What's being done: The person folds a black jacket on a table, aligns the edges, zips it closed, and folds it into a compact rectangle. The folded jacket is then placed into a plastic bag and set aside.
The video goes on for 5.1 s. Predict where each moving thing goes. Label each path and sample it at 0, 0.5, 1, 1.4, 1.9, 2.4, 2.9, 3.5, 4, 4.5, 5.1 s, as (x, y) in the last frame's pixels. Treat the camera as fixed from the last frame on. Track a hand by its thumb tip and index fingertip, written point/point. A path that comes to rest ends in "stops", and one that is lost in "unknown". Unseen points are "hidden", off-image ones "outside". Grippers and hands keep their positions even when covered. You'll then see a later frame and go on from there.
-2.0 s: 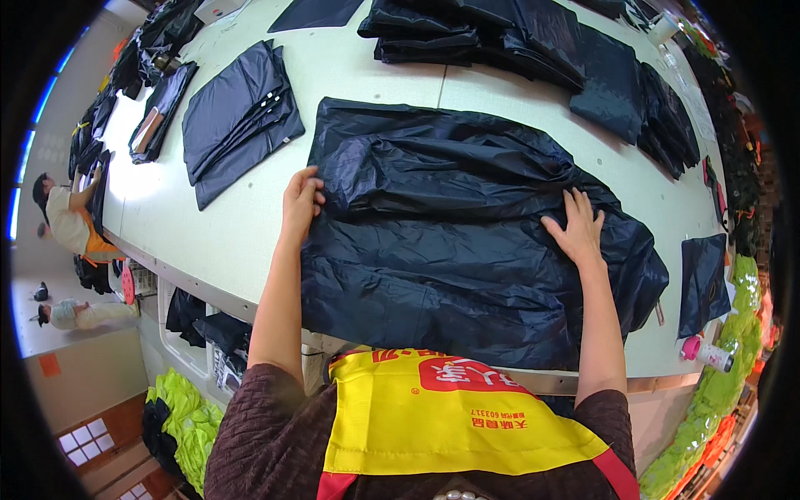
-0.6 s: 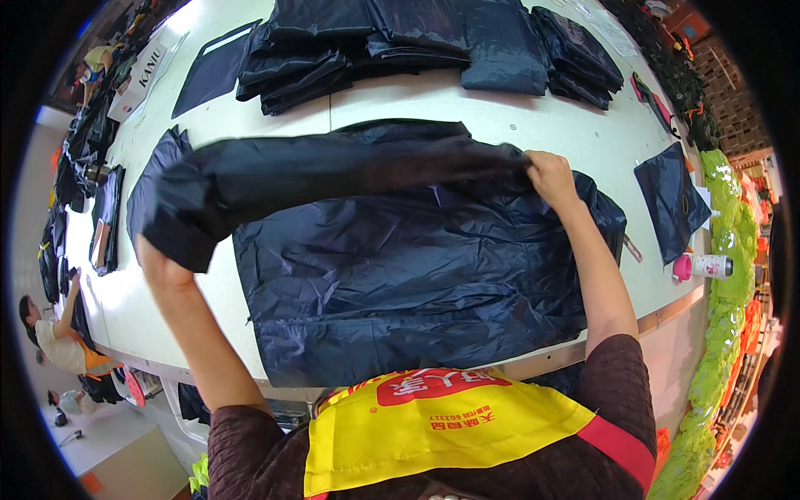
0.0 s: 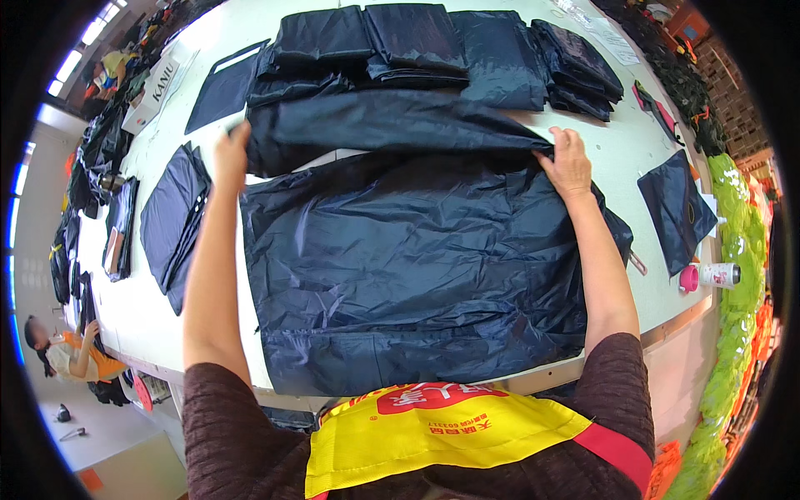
black jacket: (425, 256) (419, 253) (411, 236) (402, 245) (406, 242) (400, 254) (390, 302) (405, 337) (438, 330) (439, 310) (446, 314)
left hand: (244, 120)/(239, 124) outside (193, 140)/(203, 117) (247, 238)/(265, 248) (273, 177)/(265, 177) (271, 203)/(265, 182) (256, 264)/(255, 256) (285, 353)/(282, 344) (271, 340)/(271, 326) (220, 319)/(225, 303) (290, 311)/(266, 295)
right hand: (542, 151)/(554, 127) (575, 123)/(581, 118) (466, 162)/(470, 140) (511, 231)/(514, 214) (512, 189)/(531, 158) (503, 179)/(515, 171) (553, 229)/(549, 215) (566, 308)/(556, 288) (592, 283)/(596, 284) (582, 267)/(581, 277) (514, 302)/(545, 271)

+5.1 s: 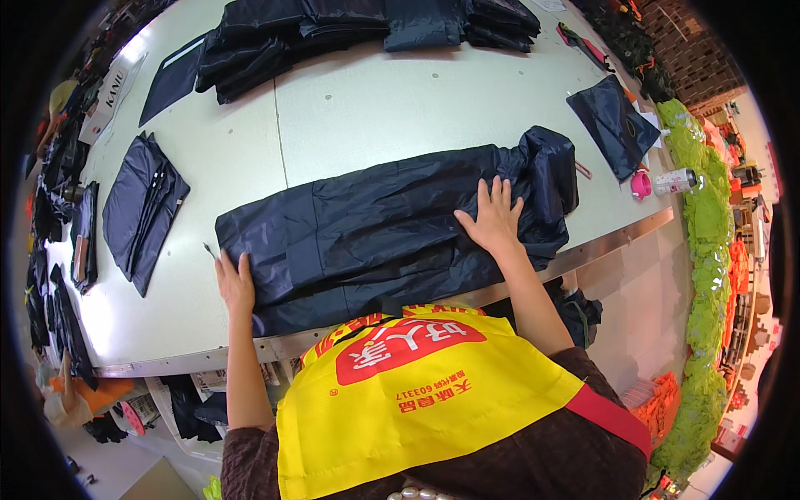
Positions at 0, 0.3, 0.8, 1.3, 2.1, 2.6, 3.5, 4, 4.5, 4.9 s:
black jacket: (394, 231) (396, 234) (370, 232) (400, 219) (370, 211) (473, 207) (461, 219) (471, 221) (384, 216) (356, 208)
folded black rain pants: (265, 15) (265, 15) (265, 15) (265, 15) (256, 12) (335, 229) (360, 235) (373, 237) hidden hidden
left hand: (246, 257)/(223, 249) (248, 276)/(233, 278) (246, 295)/(244, 271) (339, 241)/(328, 237) (349, 247)/(340, 248) (391, 272)/(381, 244) (384, 275)/(374, 234) (398, 277)/(386, 233) (412, 259)/(405, 219) (412, 333)/(421, 316)
right hand: (460, 212)/(486, 180) (358, 287)/(350, 247) (322, 316)/(293, 289) (329, 242)/(324, 241) (260, 28)/(262, 23) (413, 207)/(394, 203) (486, 160)/(500, 124) (585, 146)/(587, 147) (302, 283)/(302, 260) (337, 287)/(305, 279)

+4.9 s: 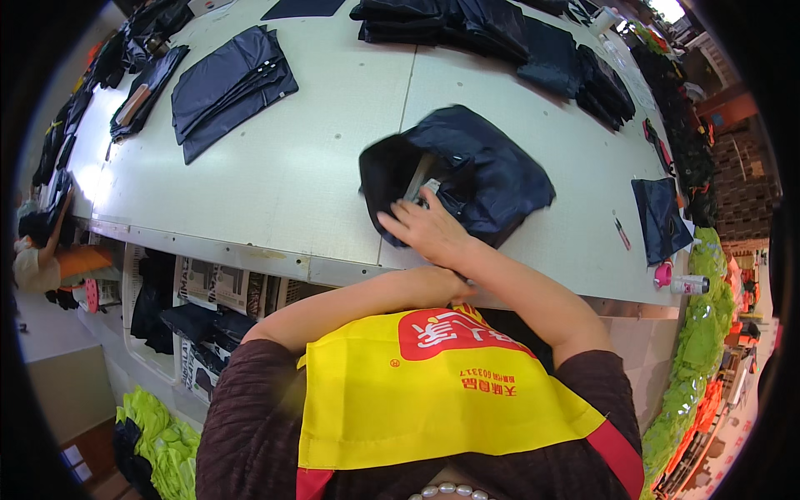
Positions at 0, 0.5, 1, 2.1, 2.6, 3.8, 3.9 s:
black jacket: (462, 175) (440, 200) (452, 198) (489, 200) (501, 207) (538, 238) (538, 240)
black zippered pouch: (225, 79) (225, 79) (225, 79) (225, 79) (225, 79) (392, 168) (392, 167)
left hand: (461, 303)/(472, 293) (478, 224)/(487, 174) (471, 254)/(476, 221) (464, 223)/(455, 217) (313, 87)/(315, 82) (404, 218)/(400, 204) (405, 214)/(401, 200)
right hand: (408, 235)/(386, 213) (526, 256)/(514, 254) (463, 165)/(501, 145) (449, 234)/(479, 186) (501, 223)/(516, 187) (534, 232)/(547, 208) (534, 234)/(547, 212)

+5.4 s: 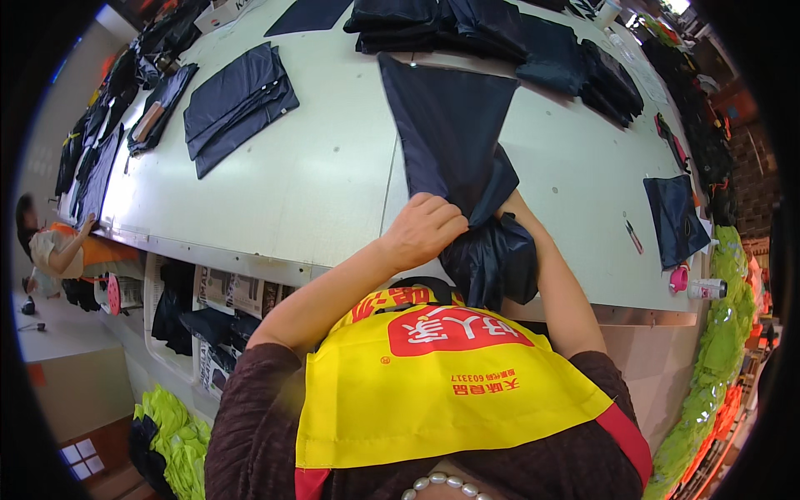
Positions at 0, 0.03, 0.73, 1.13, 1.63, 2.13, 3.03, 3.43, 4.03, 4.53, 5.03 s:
black jacket: (490, 250) (490, 249) (479, 257) (469, 252) (472, 218) (458, 178) (449, 183) (460, 226) (463, 227) (468, 227) (493, 226)
black zippered pouch: (450, 137) (448, 136) (492, 143) (484, 161) (497, 136) (490, 139) (471, 142) (472, 146) (475, 149) (478, 145) (464, 140)
left hand: (452, 230)/(463, 221) (450, 227)/(461, 217) (426, 244)/(437, 228) (409, 263)/(413, 251) (432, 239)/(432, 233) (464, 230)/(463, 210) (470, 247)/(468, 257) (467, 178)/(459, 160) (449, 188)/(447, 182) (477, 177)/(465, 173) (494, 184)/(475, 181)
right hand: (481, 193)/(483, 185) (483, 193)/(484, 185) (479, 203)/(482, 190) (473, 202)/(476, 187) (481, 171)/(483, 161) (462, 211)/(474, 172) (465, 194)/(458, 172) (470, 240)/(458, 214) (461, 206)/(463, 200) (476, 176)/(476, 180) (461, 176)/(461, 169)

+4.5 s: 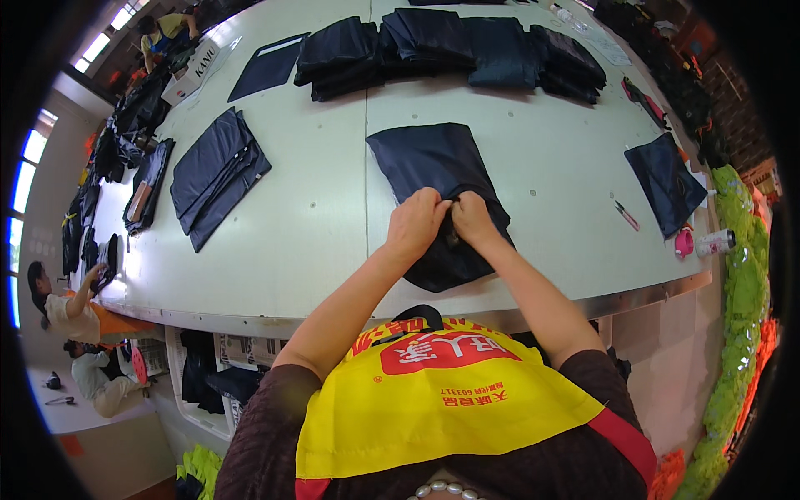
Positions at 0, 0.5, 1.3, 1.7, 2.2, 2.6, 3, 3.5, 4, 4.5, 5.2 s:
black jacket: (450, 252) (475, 246) (470, 244) (462, 248) (451, 264) (434, 258) (415, 247) (422, 233) (412, 207) (414, 205) (428, 225)
black zippered pouch: (435, 175) (421, 177) (420, 174) (420, 173) (427, 185) (431, 191) (428, 187) (426, 182) (430, 174) (432, 172) (416, 185)
left hand: (445, 204)/(433, 203) (463, 207)/(443, 209) (452, 220)/(434, 224) (444, 224)/(425, 224) (421, 242)/(420, 231) (401, 230)/(392, 223) (424, 286)/(430, 273) (410, 290)/(415, 278) (423, 267)/(415, 255) (419, 262)/(415, 246) (404, 269)/(396, 259)
right hand: (447, 201)/(449, 204) (432, 205)/(431, 197) (401, 189)/(400, 166) (402, 210)/(400, 184) (460, 245)/(465, 222) (451, 261)/(438, 247) (452, 243)/(428, 225) (459, 223)/(441, 207) (456, 214)/(437, 189) (455, 220)/(442, 192) (418, 254)/(400, 253)

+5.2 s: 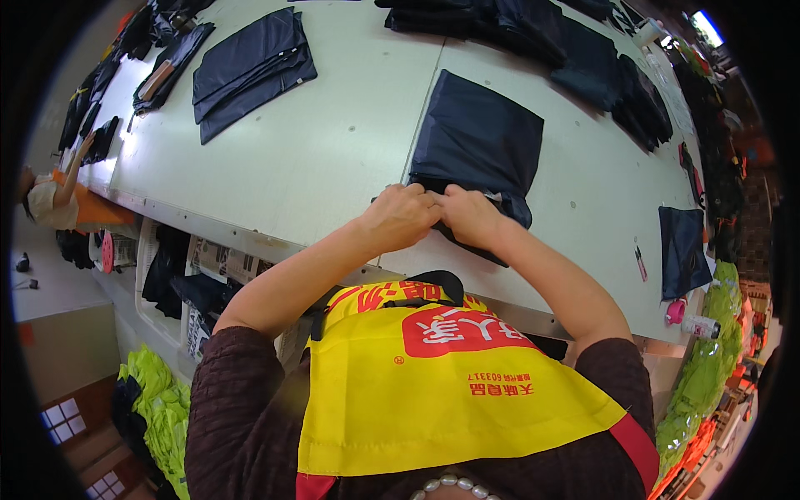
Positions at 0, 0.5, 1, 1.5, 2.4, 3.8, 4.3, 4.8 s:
black jacket: (469, 194) (421, 181) (445, 193) hidden hidden hidden hidden hidden
black zippered pouch: (475, 150) (474, 153) (478, 163) (480, 173) (480, 175) stops
left hand: (432, 229)/(429, 216) (507, 248)/(504, 243) (498, 259)/(495, 256) (447, 221)/(424, 201) (472, 229)/(473, 223) (471, 210)/(466, 207) (471, 219)/(468, 214) (471, 220)/(470, 216)
right hand: (449, 218)/(429, 211) (439, 197)/(415, 171) (490, 230)/(487, 227) (479, 238)/(493, 230) (499, 218)/(516, 197) (532, 230)/(532, 239) (526, 241)/(525, 245) (531, 246)/(532, 241)

